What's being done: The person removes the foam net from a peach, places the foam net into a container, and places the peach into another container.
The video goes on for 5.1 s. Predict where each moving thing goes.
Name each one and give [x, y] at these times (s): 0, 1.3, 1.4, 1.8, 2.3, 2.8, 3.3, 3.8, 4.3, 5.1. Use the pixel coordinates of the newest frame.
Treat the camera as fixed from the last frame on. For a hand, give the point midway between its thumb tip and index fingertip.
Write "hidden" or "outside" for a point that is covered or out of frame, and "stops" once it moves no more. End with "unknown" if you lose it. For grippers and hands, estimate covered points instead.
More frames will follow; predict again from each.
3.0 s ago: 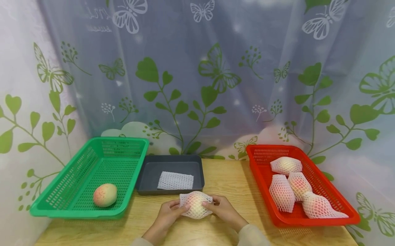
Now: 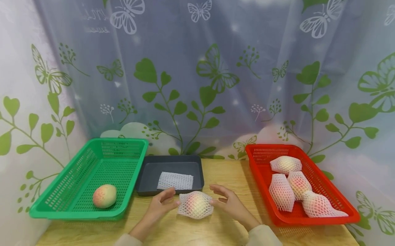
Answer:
yellow-pink peach: [197, 205] [198, 204] [197, 205] [197, 205] [198, 202] [200, 201] [202, 197] [203, 196] [201, 196] [195, 198]
white foam net: [196, 205] [196, 204] [196, 205] [197, 205] [197, 202] [199, 201] [200, 197] [201, 196] [201, 196] [198, 199]
left hand: [178, 191] [189, 196] [189, 196] [190, 196] [190, 193] [190, 189] [180, 181] [184, 187] [188, 190] [189, 193]
right hand: [209, 189] [198, 196] [198, 196] [198, 198] [198, 195] [200, 194] [202, 190] stops

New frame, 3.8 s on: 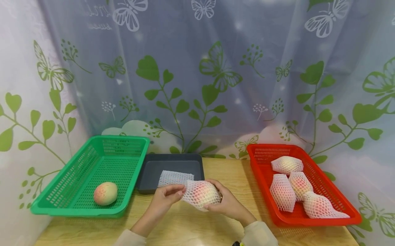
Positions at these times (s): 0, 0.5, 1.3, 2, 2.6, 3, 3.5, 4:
yellow-pink peach: [204, 195] [202, 196] [196, 197] [188, 192] [166, 184] [137, 177] [91, 179] [76, 187]
white foam net: [202, 195] [202, 196] [199, 198] [200, 194] [202, 186] [199, 180] [192, 173] [183, 170]
left hand: [185, 186] [189, 189] [190, 192] [184, 187] [164, 179] [137, 173] [94, 174] [81, 182]
right hand: [204, 188] [204, 189] [205, 190] [209, 186] [211, 179] [207, 173] [201, 167] [193, 165]

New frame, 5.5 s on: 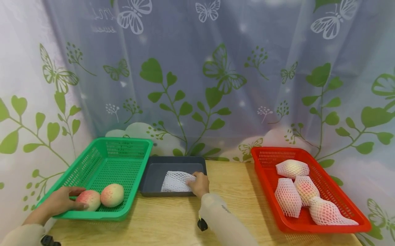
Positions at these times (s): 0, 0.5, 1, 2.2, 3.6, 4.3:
left hand: [94, 193] [93, 189] [92, 188] [110, 179] [182, 174] [224, 183]
right hand: [190, 176] [189, 174] [191, 170] [221, 160] [270, 172] [289, 181]

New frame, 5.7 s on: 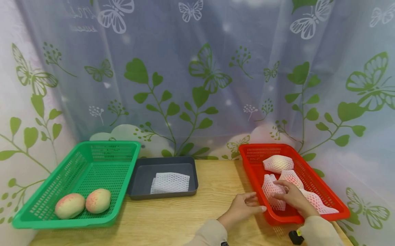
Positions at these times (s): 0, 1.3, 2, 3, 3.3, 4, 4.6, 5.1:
pink peach in white foam net: [274, 193] [272, 193] [273, 191] [277, 181] [270, 175] [233, 175] [209, 192] [200, 206]
left hand: [258, 196] [261, 195] [261, 195] [254, 187] [246, 176] [223, 169] [205, 184] [196, 200]
right hand: [268, 185] [268, 187] [270, 185] [274, 174] [267, 169] [232, 173] [212, 186] [204, 193]

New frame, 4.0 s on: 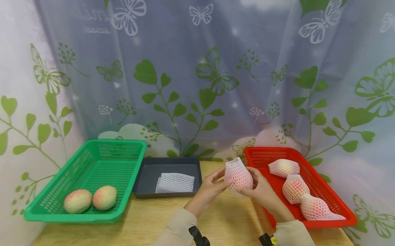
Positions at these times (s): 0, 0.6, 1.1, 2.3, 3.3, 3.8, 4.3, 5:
pink peach in white foam net: [238, 176] [213, 193] [205, 207] [196, 208] [198, 208] [200, 207] stops
left hand: [228, 171] [210, 185] [200, 201] [191, 202] [188, 201] [190, 201] [189, 198] [181, 185]
right hand: [238, 175] [216, 187] [208, 194] [200, 196] [202, 193] [204, 193] [207, 191] [219, 183]

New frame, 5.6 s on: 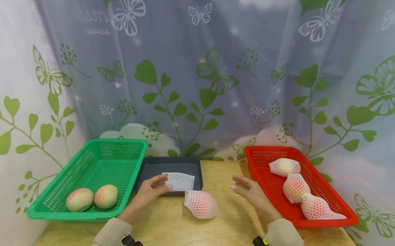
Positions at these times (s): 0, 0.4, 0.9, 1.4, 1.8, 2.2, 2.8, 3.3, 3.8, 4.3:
pink peach in white foam net: [201, 204] [201, 204] [201, 204] [201, 204] [201, 205] [201, 204] [201, 201] [202, 196] [204, 197] [206, 195]
left hand: [171, 176] [167, 176] [172, 179] [187, 188] [192, 194] [194, 195] [195, 193] [196, 189] [191, 186] [188, 190]
right hand: [231, 178] [235, 179] [231, 181] [213, 189] [205, 196] [203, 197] [204, 194] [205, 190] [206, 189] [209, 187]

